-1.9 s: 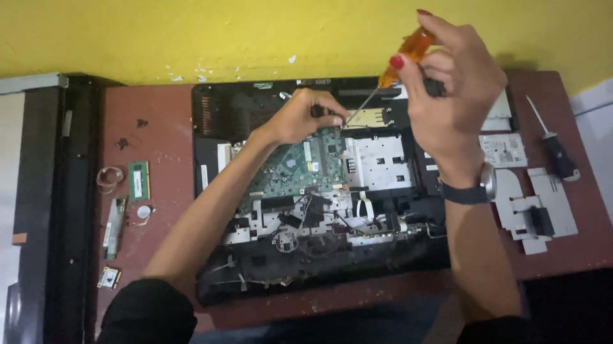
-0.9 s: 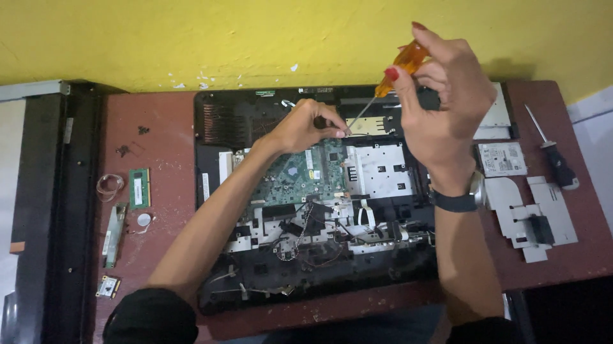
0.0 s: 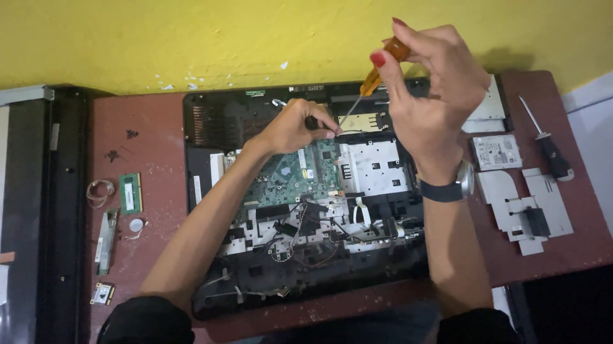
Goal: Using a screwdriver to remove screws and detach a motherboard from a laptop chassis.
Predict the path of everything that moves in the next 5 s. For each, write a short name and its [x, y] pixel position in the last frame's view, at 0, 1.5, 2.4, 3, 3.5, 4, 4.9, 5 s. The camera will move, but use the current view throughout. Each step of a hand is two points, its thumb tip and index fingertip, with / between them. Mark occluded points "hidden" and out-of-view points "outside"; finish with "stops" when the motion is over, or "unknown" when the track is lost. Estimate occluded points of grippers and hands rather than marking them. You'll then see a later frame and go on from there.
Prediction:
orange-handled screwdriver: [371, 83] [369, 87] [364, 86] [372, 90] [379, 88] [377, 96] [380, 89] [382, 97]
right hand: [375, 49]/[396, 32] [387, 48]/[395, 50] [372, 57]/[387, 44] [391, 61]/[401, 53] [407, 65]/[420, 44] [394, 79]/[411, 62] [410, 83]/[414, 58] [398, 64]/[423, 63]

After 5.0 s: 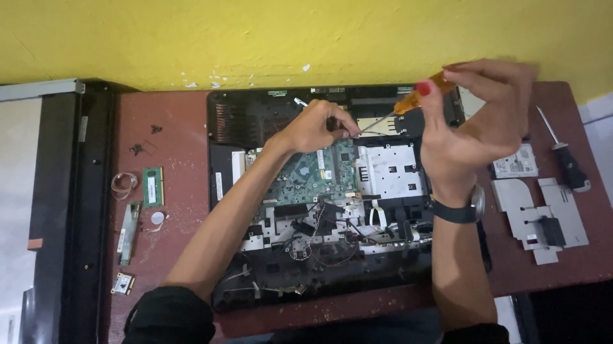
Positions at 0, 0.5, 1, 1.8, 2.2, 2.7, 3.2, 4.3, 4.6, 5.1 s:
orange-handled screwdriver: [407, 103] [408, 97] [406, 98] [415, 92] [411, 92] [404, 91] [408, 92] [399, 79] [386, 90] [486, 88]
left hand: [345, 135]/[360, 136] [344, 134]/[361, 135] [347, 135]/[361, 136] [349, 141]/[361, 135] [349, 140]/[360, 135] [349, 142]/[359, 135] [349, 141]/[357, 138] [349, 141]/[353, 139] [347, 139]/[347, 140] [289, 168]/[298, 177]
right hand: [425, 71]/[451, 71] [450, 80]/[444, 54] [424, 69]/[449, 62] [444, 71]/[487, 42] [447, 76]/[454, 50] [415, 70]/[445, 47] [427, 57]/[447, 37] [413, 50]/[389, 17] [389, 67]/[395, 28] [563, 74]/outside

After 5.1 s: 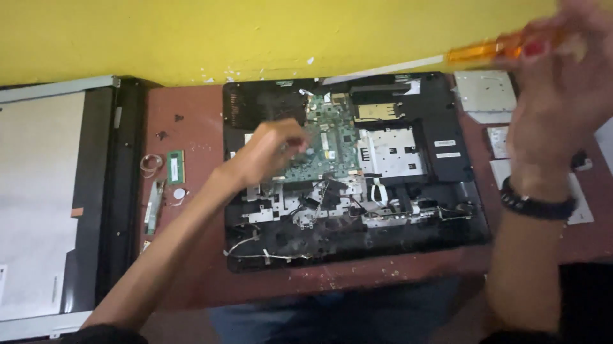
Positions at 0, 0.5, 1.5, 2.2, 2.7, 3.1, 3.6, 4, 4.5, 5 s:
orange-handled screwdriver: [464, 54] [423, 112] [440, 186] [463, 233] [470, 244] [469, 241] [483, 197] [465, 149] [428, 126] [412, 126]
left hand: [297, 146]/[306, 153] [288, 158]/[297, 151] [276, 176]/[275, 173] [310, 210]/[314, 201] [313, 210]/[317, 204] [318, 208]/[321, 202] [353, 185]/[361, 176] [377, 170]/[387, 160] [369, 170]/[372, 171] [364, 170]/[370, 170]
right hand: [528, 37]/[564, 12] [468, 111]/[468, 97] [495, 188]/[482, 174] [520, 239]/[543, 211] [535, 268]/[531, 239] [521, 252]/[542, 230] [490, 199]/[570, 178] [513, 152]/[523, 145] [413, 126]/[450, 87] [425, 114]/[438, 76]

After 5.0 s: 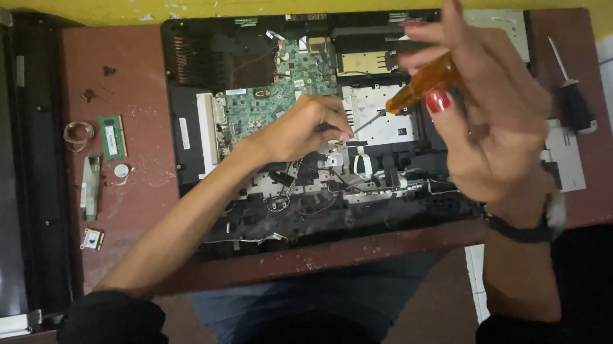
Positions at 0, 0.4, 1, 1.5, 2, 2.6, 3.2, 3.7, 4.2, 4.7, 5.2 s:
orange-handled screwdriver: [404, 98] [384, 104] [395, 111] [374, 119] [379, 122] [378, 128] [388, 130] stops
right hand: [423, 78]/[451, 21] [407, 87]/[402, 65] [421, 99]/[434, 80] [398, 92]/[386, 73] [390, 117]/[393, 92] [390, 119]/[401, 109] [405, 124]/[427, 117] [406, 123]/[432, 115] [427, 125]/[432, 117] [395, 120]/[426, 117] [373, 115]/[406, 115]

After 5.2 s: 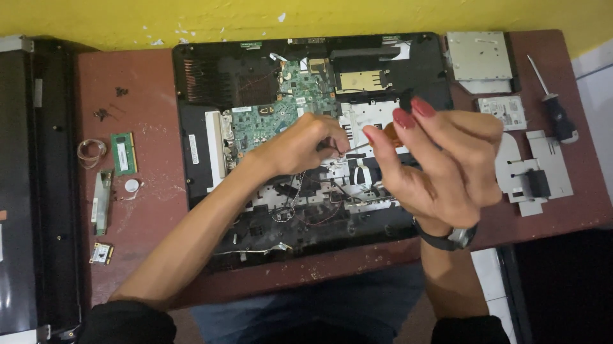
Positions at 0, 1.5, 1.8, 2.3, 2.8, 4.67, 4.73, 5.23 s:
orange-handled screwdriver: [388, 137] [377, 133] [378, 137] [381, 134] [385, 124] [495, 167] [505, 171] [523, 176]
left hand: [336, 156]/[346, 156] [336, 156]/[345, 157] [335, 155]/[345, 156] [333, 153]/[344, 154] [324, 128]/[348, 132] [271, 167]/[261, 152] [270, 171]/[260, 159] [273, 181]/[257, 172]
right hand: [371, 125]/[400, 124] [388, 134]/[407, 117] [384, 134]/[405, 120] [389, 121]/[414, 108] [408, 102]/[420, 93] [559, 201]/[566, 192] [561, 205]/[572, 200] [571, 208]/[584, 198]

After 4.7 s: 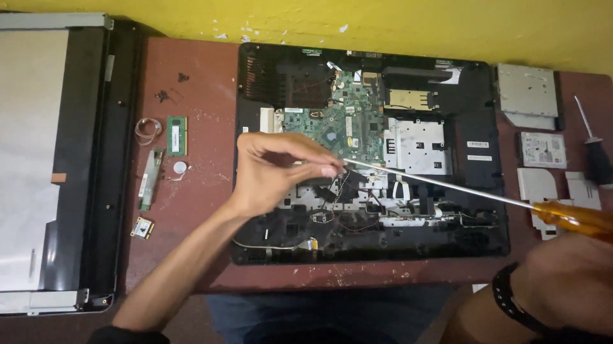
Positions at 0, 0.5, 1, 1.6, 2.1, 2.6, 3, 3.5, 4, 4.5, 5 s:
orange-handled screwdriver: [541, 209] [554, 216] [537, 192] [453, 140] [459, 141] [468, 146] [437, 137] [421, 133] [415, 131] [409, 131] [408, 131]
left hand: [334, 177]/[328, 164] [338, 186]/[326, 175] [334, 185]/[326, 177] [340, 171]/[350, 154] [339, 176]/[338, 163] [344, 173]/[349, 165] [347, 176]/[357, 159] [351, 173]/[357, 166] [350, 172]/[355, 165] stops
right hand: [598, 251]/[611, 249] [603, 256]/outside outside/[604, 201] [473, 124]/[557, 110] [484, 132]/[528, 134] [502, 156]/[553, 142] [445, 127]/[551, 134] [425, 124]/[487, 117] [406, 124]/[482, 106] [404, 118]/[476, 111] [400, 120]/[472, 113]

